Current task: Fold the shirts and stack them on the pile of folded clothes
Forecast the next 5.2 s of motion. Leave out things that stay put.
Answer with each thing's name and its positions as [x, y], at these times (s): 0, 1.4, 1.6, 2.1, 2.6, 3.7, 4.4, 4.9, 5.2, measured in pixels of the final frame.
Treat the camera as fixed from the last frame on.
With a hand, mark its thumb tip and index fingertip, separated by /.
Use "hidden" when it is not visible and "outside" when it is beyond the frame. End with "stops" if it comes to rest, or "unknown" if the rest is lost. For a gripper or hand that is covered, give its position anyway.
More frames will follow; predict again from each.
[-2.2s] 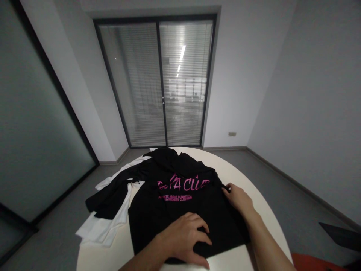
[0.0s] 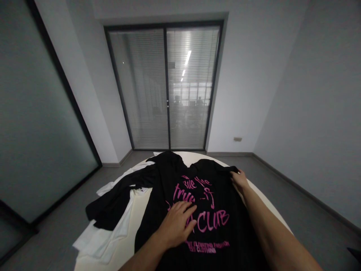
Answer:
left hand: [195, 223]/[197, 208] outside/[228, 257] outside [171, 208]/[170, 203] [147, 205]/[147, 203] unknown

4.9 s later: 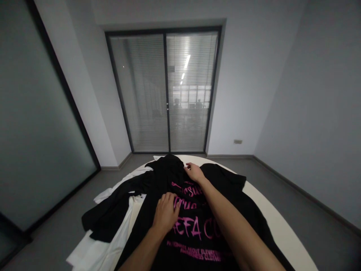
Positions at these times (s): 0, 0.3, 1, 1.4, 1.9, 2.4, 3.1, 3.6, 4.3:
black T-shirt with pink lettering: [197, 224] [195, 223] [195, 223] [197, 225] [200, 225] [198, 227] [199, 230] [197, 237] [201, 236]
left hand: [177, 202]/[178, 198] [177, 202]/[178, 198] [172, 200]/[174, 195] [174, 200]/[173, 190] [178, 205]/[177, 192] outside/[228, 262] outside unknown
right hand: [185, 167]/[186, 164] [171, 164]/[174, 159] [166, 164]/[162, 156] [210, 171]/[211, 165] [234, 177]/[239, 176] [243, 171]/[254, 169] [245, 190]/[251, 180] [247, 191]/[254, 181] [244, 193]/[243, 182]

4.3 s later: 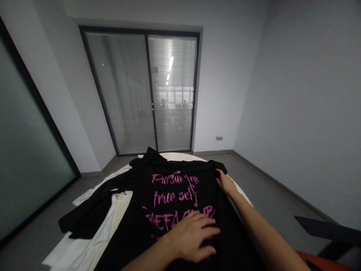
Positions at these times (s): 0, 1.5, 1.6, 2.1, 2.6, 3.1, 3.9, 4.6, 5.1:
left hand: [215, 251]/[220, 229] [184, 205]/[183, 192] stops
right hand: [218, 179]/[217, 170] [184, 167]/[188, 161] [184, 167]/[185, 160] [186, 164]/[186, 160] [181, 166]/[182, 157] [216, 167]/[218, 165] [203, 160]/[207, 153] [210, 176]/[207, 174] [203, 177]/[205, 177]

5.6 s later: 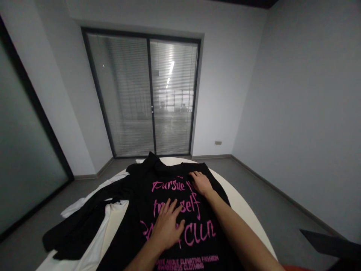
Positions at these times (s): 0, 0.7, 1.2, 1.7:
left hand: [183, 221]/[183, 205] [183, 222]/[183, 205] [187, 226]/[194, 212] outside
right hand: [194, 181]/[190, 175] [192, 172]/[192, 174] [215, 184]/[220, 189] [221, 190]/[222, 191]

